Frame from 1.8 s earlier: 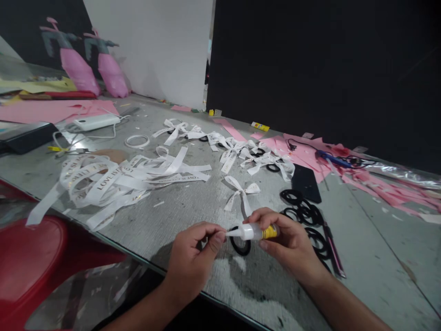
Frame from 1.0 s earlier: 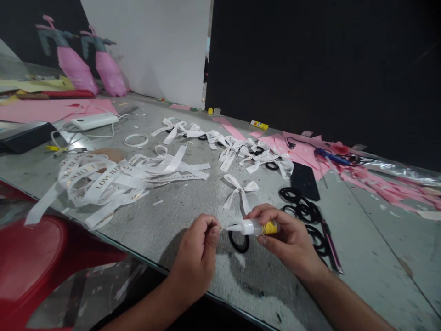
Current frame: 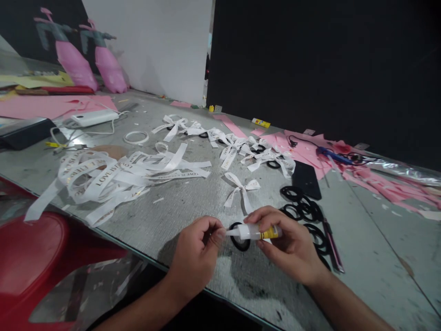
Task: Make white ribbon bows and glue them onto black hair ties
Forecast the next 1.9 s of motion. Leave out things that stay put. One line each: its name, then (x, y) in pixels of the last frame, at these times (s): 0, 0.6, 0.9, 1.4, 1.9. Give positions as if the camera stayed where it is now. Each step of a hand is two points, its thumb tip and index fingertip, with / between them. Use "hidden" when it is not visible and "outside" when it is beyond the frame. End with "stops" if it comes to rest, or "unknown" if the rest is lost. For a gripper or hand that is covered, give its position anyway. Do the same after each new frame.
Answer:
small glue bottle with yellow label: (256, 232) (258, 226) (256, 230) (251, 243) (247, 245)
left hand: (223, 228)/(223, 237) (223, 227)/(226, 227) (221, 228)/(226, 227) (213, 233)/(218, 232) (208, 223)/(211, 232)
right hand: (260, 240)/(260, 234) (261, 234)/(266, 224) (256, 239)/(262, 229) (248, 258)/(256, 242) (241, 258)/(249, 244)

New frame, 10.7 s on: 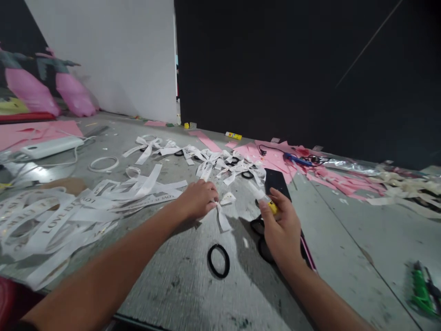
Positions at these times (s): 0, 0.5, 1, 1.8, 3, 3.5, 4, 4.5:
small glue bottle with yellow label: (267, 203) (270, 203) (265, 203) (263, 204) (256, 208) (242, 216) stops
white ribbon bow: (218, 205) (218, 191) (217, 241) (219, 245) (218, 249) (218, 249) (215, 248) (214, 245)
left hand: (216, 204)/(217, 204) (217, 198)/(211, 199) (214, 237)/(213, 245) (216, 240)/(217, 246) (176, 236)/(187, 229) (129, 260)/(136, 251) (127, 266)/(135, 261) (127, 268)/(135, 263)
right hand: (263, 201)/(269, 191) (264, 202)/(271, 193) (261, 203)/(265, 197) (258, 205)/(263, 198) (248, 210)/(251, 202) (256, 221)/(267, 205) (224, 248)/(225, 253) (224, 249)/(221, 247)

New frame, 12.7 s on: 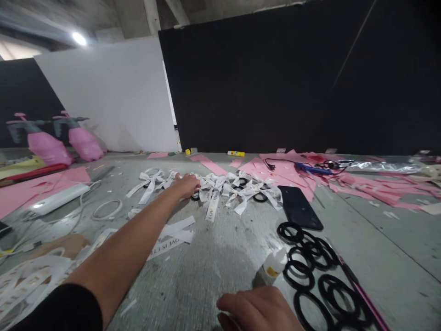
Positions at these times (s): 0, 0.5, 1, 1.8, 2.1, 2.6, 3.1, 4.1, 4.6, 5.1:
left hand: (197, 189)/(199, 190) (196, 189)/(199, 188) (194, 196)/(203, 203) outside outside outside outside outside outside outside

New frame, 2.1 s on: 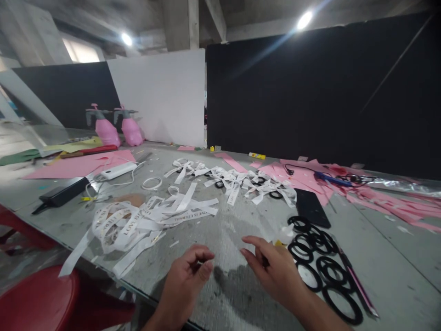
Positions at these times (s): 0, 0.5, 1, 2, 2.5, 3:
left hand: (213, 259)/(213, 261) (213, 259)/(211, 268) (214, 262)/(213, 264) (224, 277)/(229, 279) (224, 282)/(232, 285) (223, 286)/(229, 272)
right hand: (245, 251)/(243, 245) (244, 250)/(239, 245) (236, 256)/(235, 249) (229, 281)/(224, 268) (232, 277)/(229, 260) (231, 279)/(231, 259)

